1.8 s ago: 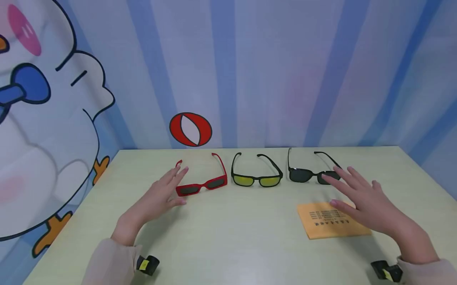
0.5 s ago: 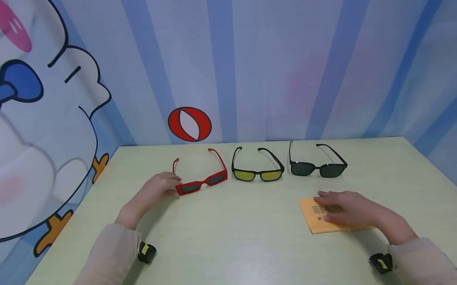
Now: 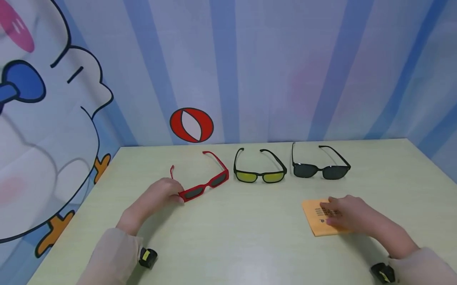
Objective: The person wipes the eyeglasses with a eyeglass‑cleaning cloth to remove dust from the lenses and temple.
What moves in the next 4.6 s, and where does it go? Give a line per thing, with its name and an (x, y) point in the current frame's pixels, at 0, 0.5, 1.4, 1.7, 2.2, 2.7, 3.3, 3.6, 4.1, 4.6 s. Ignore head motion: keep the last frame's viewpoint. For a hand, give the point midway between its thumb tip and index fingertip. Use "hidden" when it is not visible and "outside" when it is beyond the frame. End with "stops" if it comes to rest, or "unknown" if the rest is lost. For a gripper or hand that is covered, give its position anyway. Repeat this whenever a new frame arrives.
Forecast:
red-framed sunglasses: (207, 185) (201, 177) (225, 155) (238, 153) (268, 151) (272, 158) (266, 149) (265, 149) (270, 154) (272, 151)
orange cleaning cloth: (331, 217) (330, 219) (327, 229) (315, 218) (290, 168) (267, 163) (251, 172) (253, 173) (265, 165) (255, 171)
left hand: (187, 196) (187, 195) (209, 176) (220, 174) (246, 173) (253, 178) (245, 172) (244, 172) (251, 175) (251, 174)
right hand: (313, 209) (313, 216) (305, 216) (294, 202) (284, 159) (262, 165) (253, 176) (253, 178) (264, 168) (257, 176)

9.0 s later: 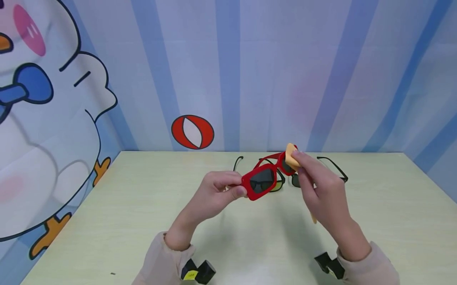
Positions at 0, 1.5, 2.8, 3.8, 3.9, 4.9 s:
red-framed sunglasses: (277, 167) (269, 160) (275, 164) (277, 163) (276, 163) (270, 177)
orange cleaning cloth: (293, 160) (289, 163) (285, 164) (291, 166) (291, 166) (296, 192)
left hand: (249, 184) (241, 179) (245, 182) (246, 177) (245, 176) (238, 174)
right hand: (290, 162) (286, 166) (284, 166) (286, 168) (285, 168) (279, 181)

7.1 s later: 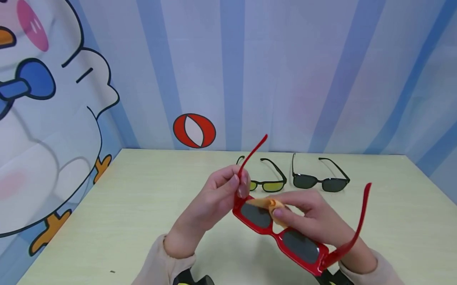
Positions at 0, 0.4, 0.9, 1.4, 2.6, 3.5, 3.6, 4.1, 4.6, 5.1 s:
red-framed sunglasses: (275, 235) (278, 237) (276, 239) (272, 237) (277, 240) (273, 243) (272, 242) (266, 238) (268, 232) (275, 241)
orange cleaning cloth: (274, 210) (255, 220) (251, 222) (264, 224) (255, 220) (255, 221) (256, 222) (261, 223) (262, 219) (260, 220)
left hand: (241, 180) (247, 177) (247, 179) (246, 178) (247, 184) (248, 183) (247, 182) (247, 184) (244, 183) (248, 187)
right hand: (264, 201) (256, 218) (254, 224) (265, 224) (255, 216) (255, 219) (256, 219) (260, 221) (260, 214) (256, 215)

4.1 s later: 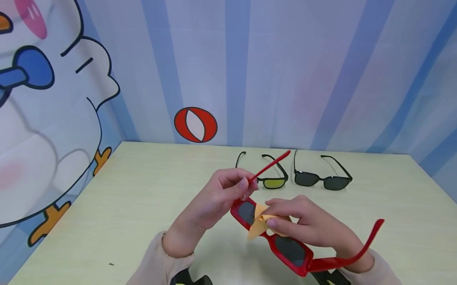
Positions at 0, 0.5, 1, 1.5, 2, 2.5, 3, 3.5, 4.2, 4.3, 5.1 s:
red-framed sunglasses: (268, 236) (270, 231) (277, 240) (277, 247) (277, 242) (272, 239) (268, 240) (266, 232) stops
orange cleaning cloth: (262, 221) (263, 217) (261, 217) (257, 221) (259, 218) (260, 216) (263, 226) (255, 219) (252, 217) (251, 215) (263, 212)
left hand: (250, 180) (246, 180) (250, 184) (252, 185) (250, 183) (244, 180) (249, 182) (242, 177) stops
right hand: (261, 218) (261, 212) (258, 212) (253, 214) (252, 211) (257, 210) (260, 218) (254, 213) (247, 208) (247, 206) (255, 204)

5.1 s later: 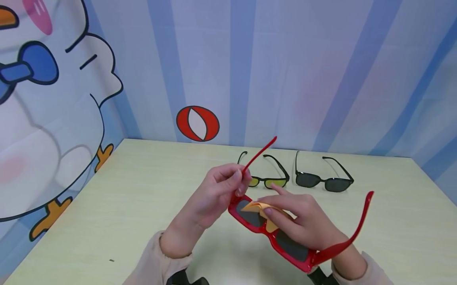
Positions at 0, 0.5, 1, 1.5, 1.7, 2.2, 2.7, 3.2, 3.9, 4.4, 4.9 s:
red-framed sunglasses: (268, 234) (266, 232) (263, 231) (259, 227) (260, 227) (258, 227) (248, 220) (253, 223) (252, 224) (246, 221) (248, 223)
orange cleaning cloth: (264, 212) (265, 214) (266, 214) (272, 215) (271, 213) (276, 225) (284, 230) (269, 231) (275, 235) (272, 237) (264, 231)
left hand: (243, 175) (243, 173) (239, 171) (231, 168) (232, 168) (229, 163) (218, 157) (223, 161) (226, 163) (229, 167) (228, 167)
right hand: (256, 204) (258, 205) (261, 207) (262, 208) (264, 205) (276, 211) (291, 215) (274, 218) (276, 224) (271, 227) (266, 223)

